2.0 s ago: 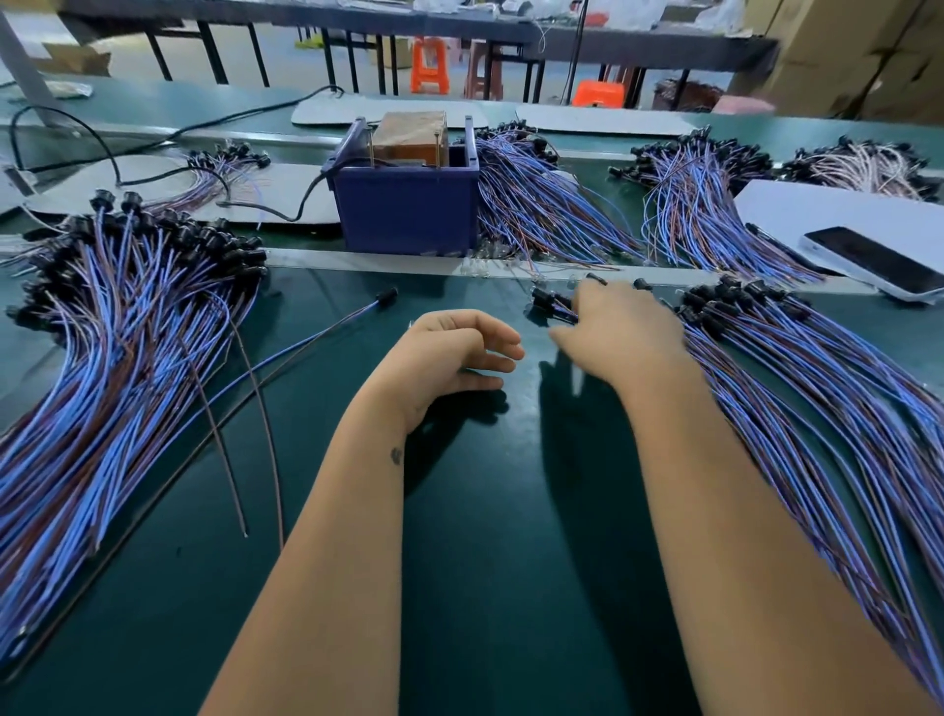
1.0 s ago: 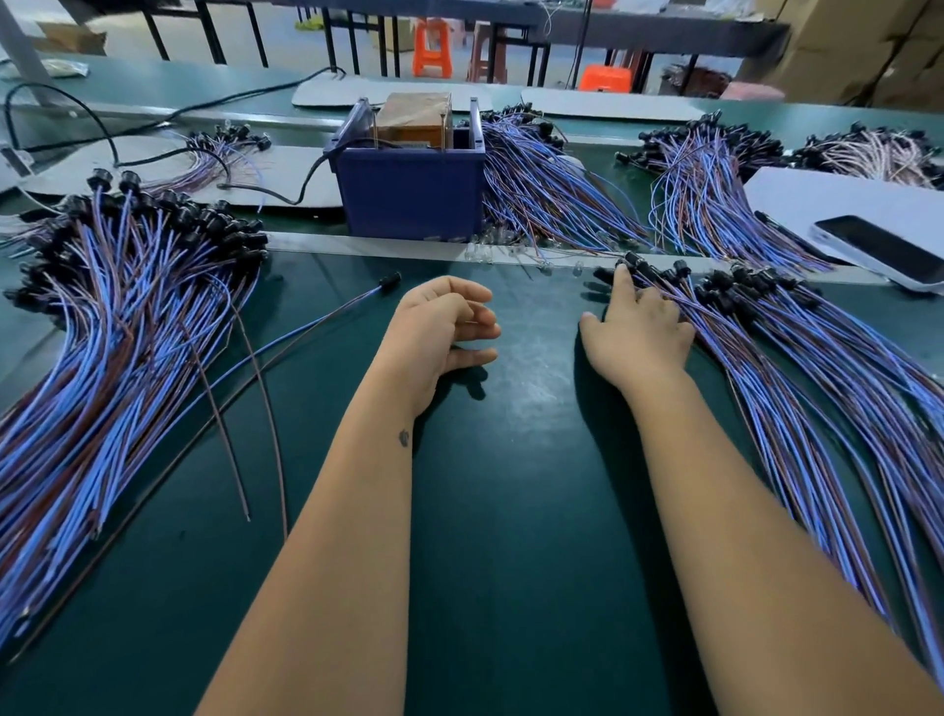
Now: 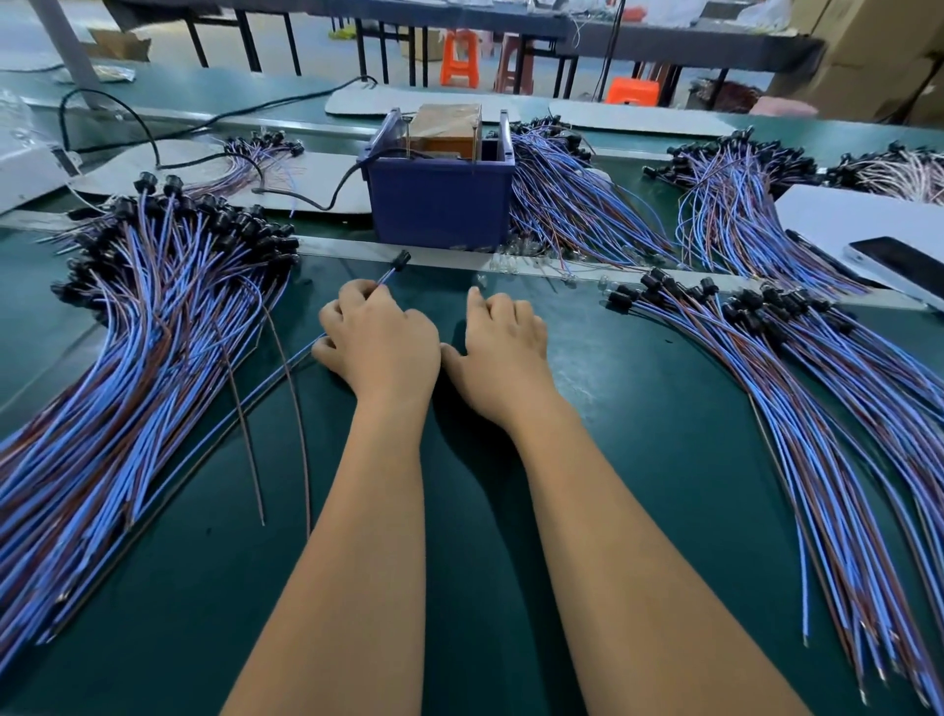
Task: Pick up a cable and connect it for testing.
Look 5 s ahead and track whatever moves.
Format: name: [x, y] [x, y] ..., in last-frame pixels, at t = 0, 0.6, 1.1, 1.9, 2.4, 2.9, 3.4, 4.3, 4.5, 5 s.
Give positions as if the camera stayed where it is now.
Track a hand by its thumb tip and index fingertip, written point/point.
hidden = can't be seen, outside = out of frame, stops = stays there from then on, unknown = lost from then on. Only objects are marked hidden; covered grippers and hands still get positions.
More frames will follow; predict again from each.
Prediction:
blue and brown cable with black bulb socket: [243, 403] [380, 314] [475, 276] [460, 305] [475, 304] [478, 306] [495, 303] [500, 312] [507, 321] [508, 338]
left hand: [391, 317]/[391, 303] [491, 295]/[528, 279] [441, 295]/[467, 279] [447, 291]/[470, 286] [437, 286]/[453, 267] [392, 281]/[413, 270] [378, 290]/[398, 277] [396, 301]/[415, 285] [415, 310]/[423, 308] [304, 282]/[309, 279]
right hand: [442, 338]/[478, 285] [514, 266]/[458, 270] [474, 300]/[471, 287] [450, 307]/[445, 312] [463, 300]/[459, 301] [471, 305]/[473, 305] [487, 304]/[492, 309] [497, 314]/[488, 292] [500, 318]/[495, 298] [503, 332]/[495, 311]

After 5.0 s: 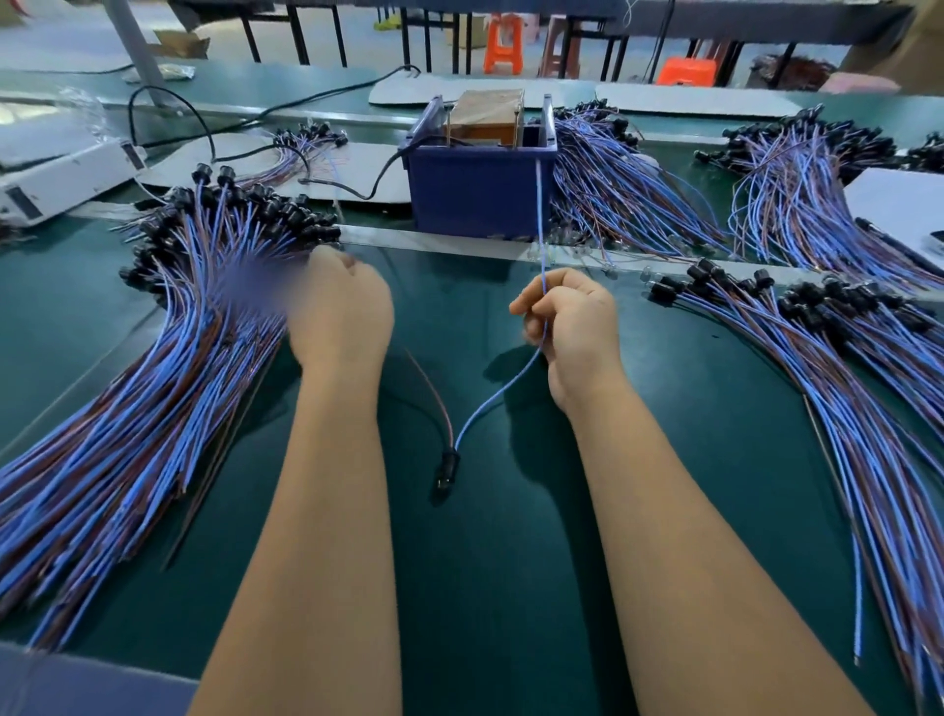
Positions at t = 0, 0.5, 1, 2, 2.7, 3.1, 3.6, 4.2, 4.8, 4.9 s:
blue and brown cable with black bulb socket: [544, 328] [551, 301] [549, 293] [540, 297] [540, 295] [486, 297] [433, 275] [453, 249] [682, 396] [733, 432]
left hand: [345, 270]/[350, 267] [415, 237]/[434, 255] [425, 238]/[443, 249] [427, 245]/[443, 250] [414, 247]/[431, 245] [468, 231]/[497, 246] [400, 235]/[436, 239] [393, 255]/[401, 243] [392, 204]/[457, 200] [466, 243]/[503, 255]
right hand: [540, 323]/[531, 300] [557, 243]/[525, 238] [556, 247]/[553, 219] [539, 251]/[527, 220] [539, 249]/[527, 219] [479, 259]/[478, 259] [432, 289]/[431, 230] [492, 234]/[469, 216] [642, 292]/[625, 317] [669, 321]/[665, 352]

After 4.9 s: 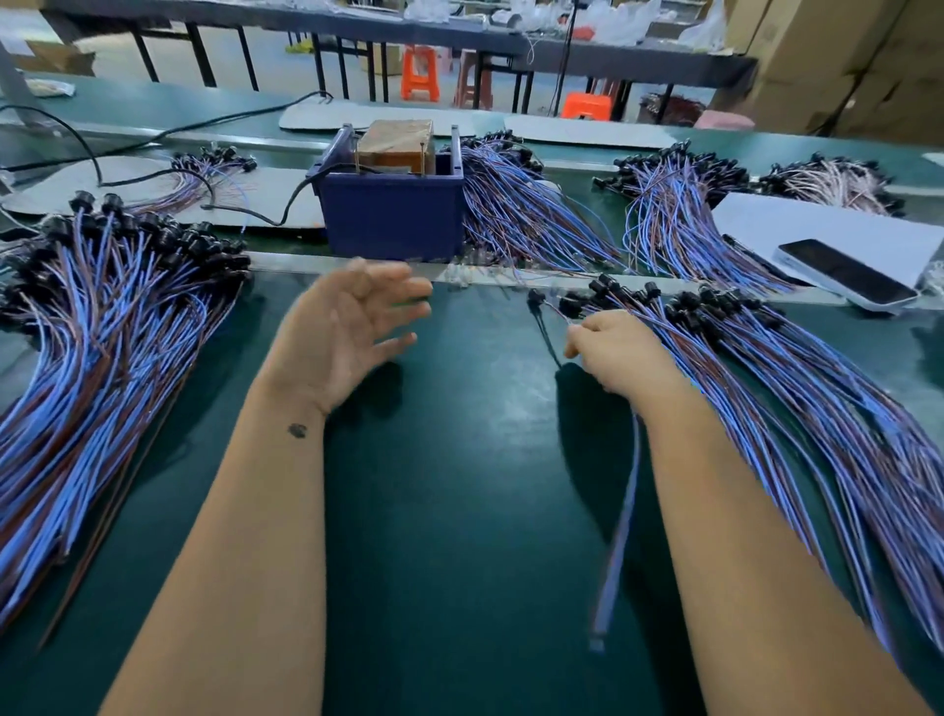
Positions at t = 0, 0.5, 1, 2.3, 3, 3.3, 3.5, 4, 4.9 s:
blue and brown cable with black bulb socket: [636, 428] [681, 405] hidden hidden hidden hidden hidden hidden hidden
blue and brown cable with black bulb socket: hidden hidden hidden [118, 404] [422, 270] [469, 291] [456, 320] [393, 355] [362, 375]
left hand: [377, 267]/[414, 278] [409, 328]/[438, 324] [346, 305]/[357, 301] [275, 317]/[252, 304] [474, 294]/[498, 319] [451, 309]/[477, 379] [391, 281]/[427, 323] [397, 297]/[431, 302] [370, 299]/[402, 312]
right hand: [574, 332]/[574, 360] [564, 305]/[580, 298] [441, 324]/[434, 326] [433, 326]/[421, 332] [464, 279]/[434, 279] [478, 280]/[458, 284] [450, 296]/[434, 304] [431, 298]/[437, 319] [468, 293]/[455, 296]

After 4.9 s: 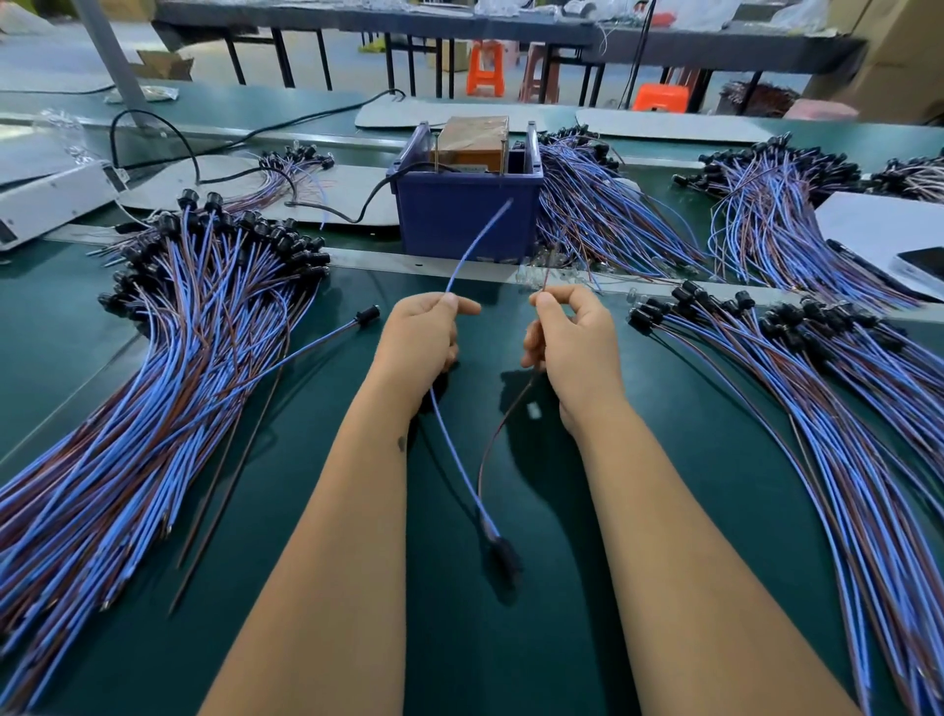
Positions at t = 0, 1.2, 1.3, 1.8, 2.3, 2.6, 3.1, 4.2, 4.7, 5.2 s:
blue and brown cable with black bulb socket: [432, 376] [419, 345] [421, 348] [428, 351] [432, 341] [432, 345] [432, 343] [471, 349] [464, 322] [462, 270]
left hand: [444, 300]/[476, 314] [403, 290]/[431, 286] [400, 291]/[427, 287] [405, 288]/[427, 280] [410, 280]/[432, 272] [409, 282]/[430, 271] [408, 280]/[431, 271] [467, 283]/[494, 285] [446, 272]/[448, 286] [425, 265]/[422, 275]
right hand: [545, 298]/[532, 300] [555, 293]/[543, 274] [555, 292]/[544, 273] [556, 289]/[544, 268] [551, 284]/[540, 265] [547, 284]/[536, 266] [549, 283]/[539, 261] [525, 290]/[520, 280] [499, 321]/[484, 284] [551, 277]/[537, 244]

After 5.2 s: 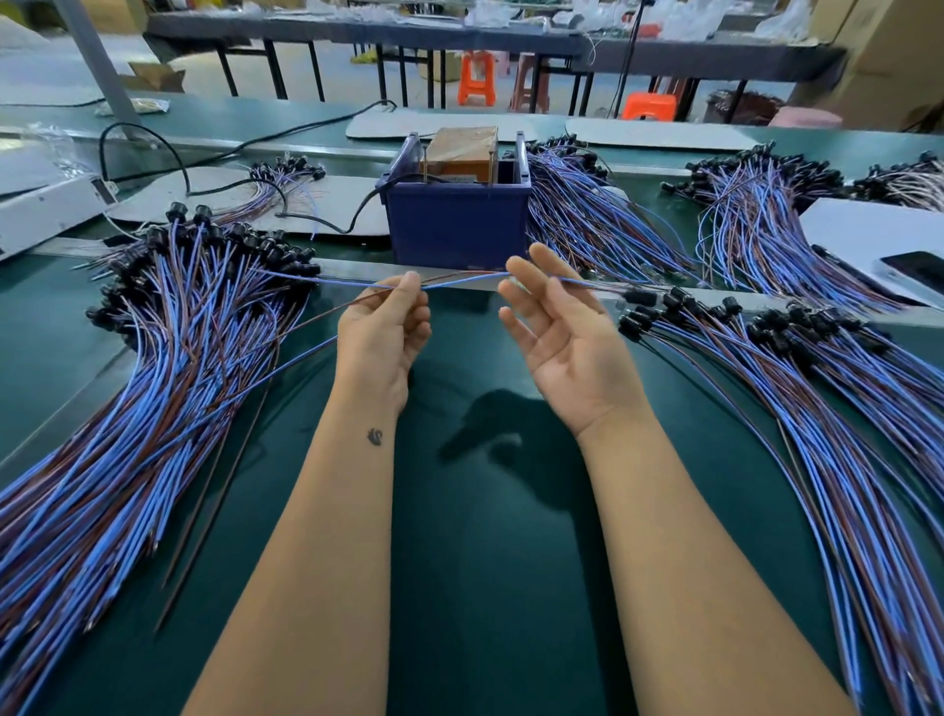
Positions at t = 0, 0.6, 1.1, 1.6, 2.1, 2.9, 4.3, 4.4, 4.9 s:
blue and brown cable with black bulb socket: [450, 281] [586, 434] [683, 466] [815, 463] hidden hidden hidden hidden hidden
blue and brown cable with black bulb socket: [201, 418] [201, 418] [201, 418] [201, 418] [201, 418] [376, 312] [486, 332] [493, 335] [496, 340]
left hand: [414, 276]/[411, 286] [530, 410]/[550, 406] [520, 364]/[523, 369] [496, 354]/[504, 355] [390, 329]/[394, 304] [487, 330]/[517, 340] [440, 309]/[456, 298] [412, 310]/[428, 296] [397, 304]/[409, 292]
right hand: [539, 286]/[524, 254] [582, 317]/[574, 328] [636, 349]/[641, 326] [690, 365]/[704, 356] [470, 342]/[475, 334] [501, 296]/[490, 341] [481, 319]/[472, 321] [495, 316]/[489, 310] [494, 322]/[490, 302]

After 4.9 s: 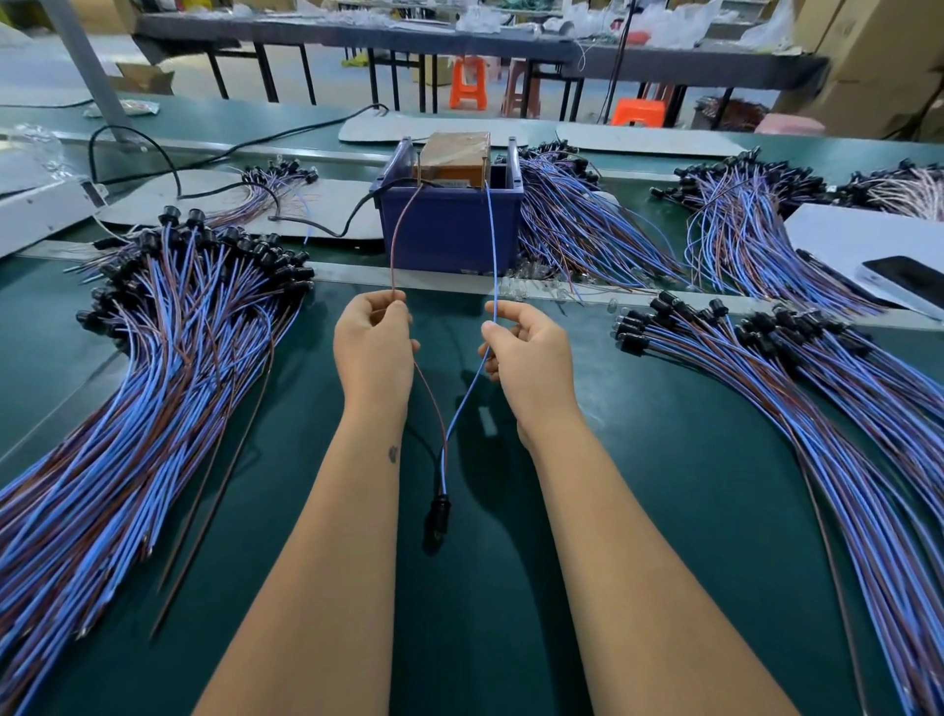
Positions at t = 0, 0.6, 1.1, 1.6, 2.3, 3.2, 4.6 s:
blue and brown cable with black bulb socket: [490, 343] [487, 341] [485, 343] [484, 346] [485, 346] [485, 346] [670, 431]
left hand: [392, 307]/[404, 296] [382, 303]/[392, 296] [405, 305]/[419, 296] [413, 309]/[428, 305] [396, 306]/[409, 303] [438, 298]/[451, 301] [514, 384]/[536, 384]
right hand: [488, 325]/[484, 306] [484, 327]/[476, 306] [483, 328]/[475, 307] [484, 329]/[476, 310] [482, 330]/[474, 309] [481, 313]/[494, 299] [659, 339]/[652, 360]

